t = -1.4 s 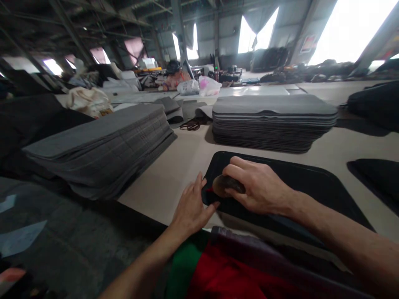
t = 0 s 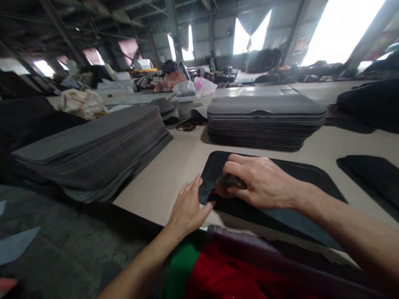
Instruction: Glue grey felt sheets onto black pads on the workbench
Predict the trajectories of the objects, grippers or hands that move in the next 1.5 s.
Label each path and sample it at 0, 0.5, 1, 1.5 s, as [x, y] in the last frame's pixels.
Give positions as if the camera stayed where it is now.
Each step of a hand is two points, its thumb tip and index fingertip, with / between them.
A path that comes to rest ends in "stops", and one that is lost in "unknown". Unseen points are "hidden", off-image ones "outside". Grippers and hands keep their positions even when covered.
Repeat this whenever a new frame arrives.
glue bottle with red nozzle: [227, 185] [250, 186] [235, 186] [291, 193]
right hand: [230, 185]/[233, 182] [253, 187]/[254, 184] [238, 187]/[241, 183] [295, 190]/[299, 191]

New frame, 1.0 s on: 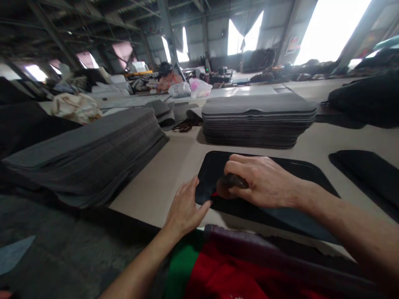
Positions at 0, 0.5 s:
glue bottle with red nozzle: [229, 185] [282, 189]
right hand: [232, 185]/[234, 182] [287, 186]/[290, 187]

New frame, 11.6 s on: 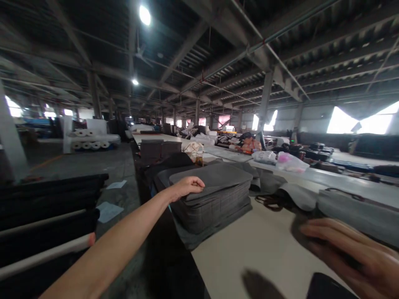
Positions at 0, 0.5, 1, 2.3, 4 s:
grey felt sheet: [212, 175] [211, 176] [211, 176] [212, 176] [227, 185]
right hand: [310, 245]/[299, 232] [222, 198]/[214, 191] [218, 202]/[212, 200] [217, 201]/[212, 201] [244, 188]/[240, 189]

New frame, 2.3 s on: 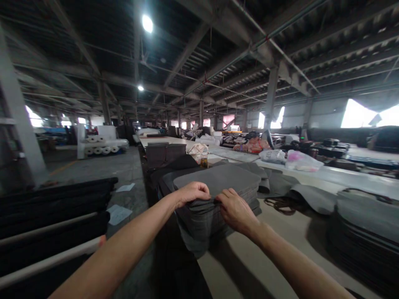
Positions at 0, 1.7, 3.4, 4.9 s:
grey felt sheet: [217, 179] [233, 188] outside outside
left hand: [212, 198]/[208, 197] [209, 189]/[205, 189] [306, 269]/[289, 256] outside
right hand: [223, 205]/[217, 205] [252, 191]/[248, 192] unknown

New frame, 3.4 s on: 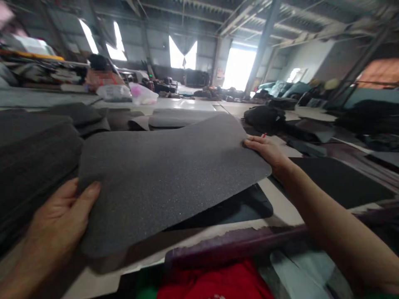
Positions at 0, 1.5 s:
grey felt sheet: [175, 179] [203, 196]
left hand: [111, 182]/[110, 181] [159, 190]/[152, 187]
right hand: [242, 142]/[241, 143] [254, 183]/[255, 186]

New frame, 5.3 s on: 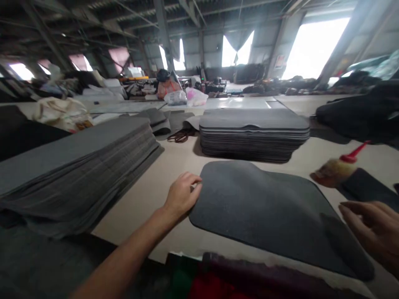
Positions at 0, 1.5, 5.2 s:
grey felt sheet: [268, 212] [270, 202] [321, 196]
left hand: [200, 184]/[202, 183] [232, 193]/[232, 183] unknown
right hand: [327, 207]/[327, 205] [316, 189]/[317, 192] [312, 227]/[335, 213]

